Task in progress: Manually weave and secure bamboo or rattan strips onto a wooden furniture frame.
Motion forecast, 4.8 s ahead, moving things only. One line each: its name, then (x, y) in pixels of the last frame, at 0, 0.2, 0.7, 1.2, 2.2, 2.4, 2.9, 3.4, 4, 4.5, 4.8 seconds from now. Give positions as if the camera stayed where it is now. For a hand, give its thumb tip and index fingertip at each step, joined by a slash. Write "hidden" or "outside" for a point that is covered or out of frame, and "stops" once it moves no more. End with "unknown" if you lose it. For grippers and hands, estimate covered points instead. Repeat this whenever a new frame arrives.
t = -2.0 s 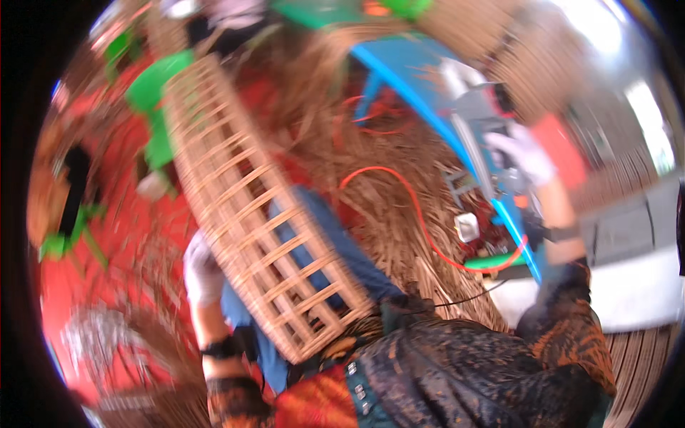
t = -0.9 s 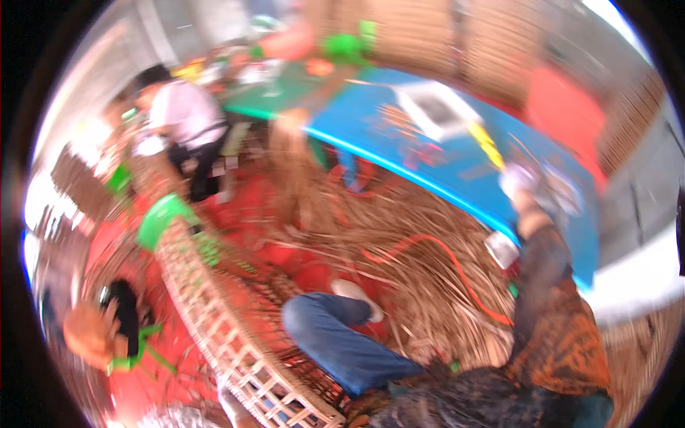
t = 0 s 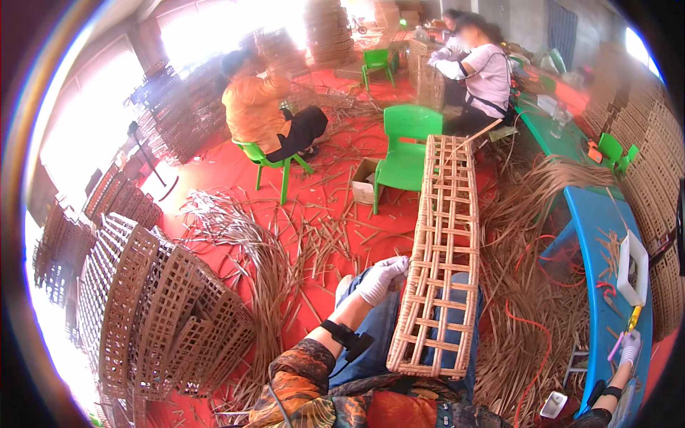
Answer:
woven rattan furniture frame: (441, 257) (438, 257) (415, 230) (415, 230) (436, 280) (441, 282) (461, 292) (467, 300) (467, 300) (489, 295) (489, 295)
pink-handled snips: (620, 342) (606, 299) (422, 251) (430, 278) (457, 274) (448, 275) (487, 283) (496, 287) (496, 286) (577, 297) (585, 347)
left hand: (405, 257)/(404, 271) (402, 263)/(404, 268) (422, 274)/(421, 258) (432, 277)/(433, 267) (416, 243)/(409, 256) (437, 237)/(431, 248) (486, 241)/(482, 246) (498, 237)/(498, 241) (488, 240)/(494, 239) (394, 256)/(392, 256) (348, 253)/(345, 248)
right hand: (627, 331)/(629, 330) (618, 300)/(616, 296) (431, 277)/(432, 249) (410, 331)/(423, 254) (455, 294)/(476, 266) (449, 290)/(473, 271) (484, 293)/(509, 294) (494, 294)/(506, 315) (492, 292)/(507, 303) (558, 303)/(561, 319) (583, 343)/(584, 354)

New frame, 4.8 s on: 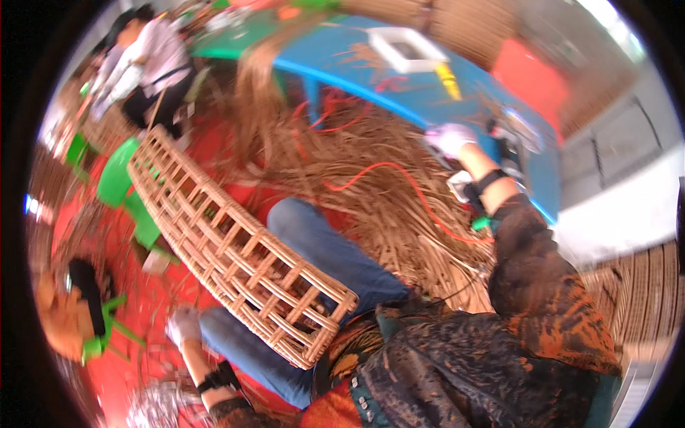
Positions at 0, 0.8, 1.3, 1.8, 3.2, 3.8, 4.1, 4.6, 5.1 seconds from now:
woven rattan furniture frame: (236, 251) (246, 250) (252, 247) (256, 232) (255, 243) (256, 243) (258, 242) (259, 237) (257, 236)
rattan weaving strip: (156, 109) (156, 109) (156, 109) (142, 150) (150, 208) (157, 209) (158, 212) (154, 215) (133, 243)
left hand: (195, 308)/(191, 307) (195, 273)/(187, 262) (183, 265)/(160, 265) (171, 234)/(150, 233) (168, 237)/(147, 234) (170, 234)/(150, 232) (168, 233)/(150, 233) (166, 232)/(151, 234) (106, 270)/(109, 268)
right hand: (428, 137)/(441, 142) (229, 234)/(231, 218) (234, 235)/(237, 225) (154, 191)/(155, 185) (154, 198)/(163, 201) (157, 195)/(163, 198) (159, 202)/(166, 205) (154, 204)/(165, 196) (152, 195)/(149, 161)

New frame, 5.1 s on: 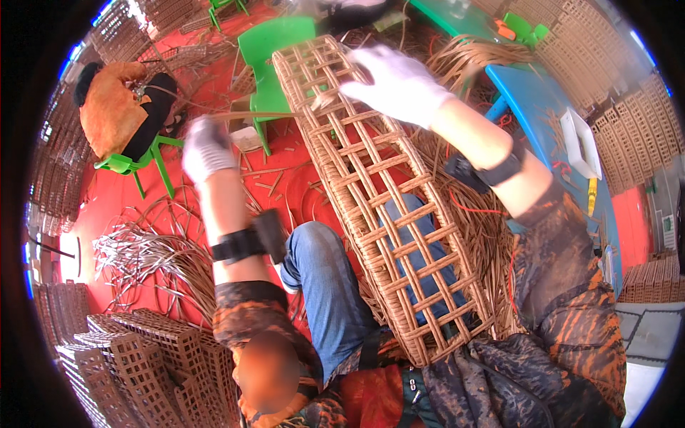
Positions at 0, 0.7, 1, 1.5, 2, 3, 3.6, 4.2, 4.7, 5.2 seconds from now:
woven rattan furniture frame: (383, 198) (350, 212) (303, 243) (268, 285) (252, 279) (289, 257) (362, 188) (352, 179) (347, 175) (347, 175)
rattan weaving strip: (260, 114) (214, 133) (162, 155) (164, 181) (184, 219) (195, 186) (238, 96) (241, 107) (287, 110) (305, 108)
left hand: (204, 118)/(208, 119) (258, 116)/(264, 119) (202, 140)/(208, 148) (158, 189)/(169, 194) (135, 234)/(145, 243) (176, 177)/(185, 175) (262, 98)/(271, 100) (262, 121)/(270, 123) (294, 110)/(291, 113) (306, 104)/(300, 109)
right hand: (346, 90)/(356, 56) (374, 167)/(365, 174) (315, 189)/(324, 195) (277, 211)/(271, 207) (222, 209)/(220, 208) (285, 154)/(274, 167) (382, 156)/(375, 154) (378, 156)/(382, 156) stops

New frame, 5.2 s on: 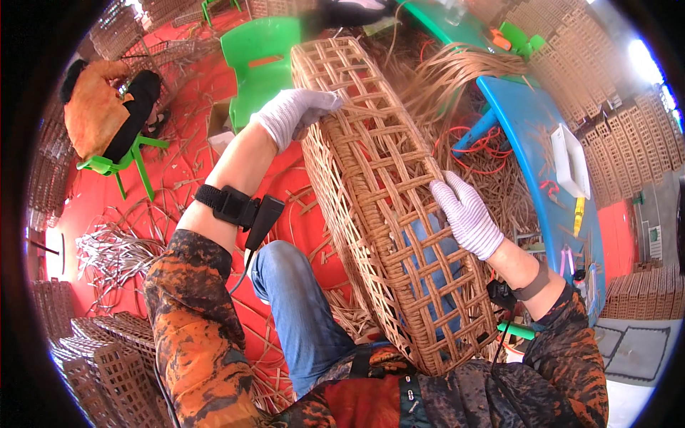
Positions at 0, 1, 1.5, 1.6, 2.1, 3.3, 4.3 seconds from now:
woven rattan furniture frame: (387, 203) (390, 202) (377, 215) (356, 217) (375, 236) (465, 223) (461, 224)
grey pneumatic staple gun: (586, 285) (586, 285) (586, 285) (586, 285) (603, 301) (506, 29) (463, 25)
rattan weaving strip: (342, 102) (326, 94) (311, 94) (286, 90) hidden (369, 71) (361, 79)
left hand: (338, 96)/(326, 103) (311, 108)/(310, 119) (310, 121)/(322, 111) (290, 123)/(300, 108) (305, 119)/(314, 109) (362, 101)/(365, 111) (359, 102)/(363, 115)
right hand: (435, 183)/(431, 187) (437, 182)/(430, 188) (475, 182)/(471, 181) (529, 187)/(527, 186) (589, 299)/(596, 304) (548, 86)/(510, 52) (510, 69)/(495, 58)

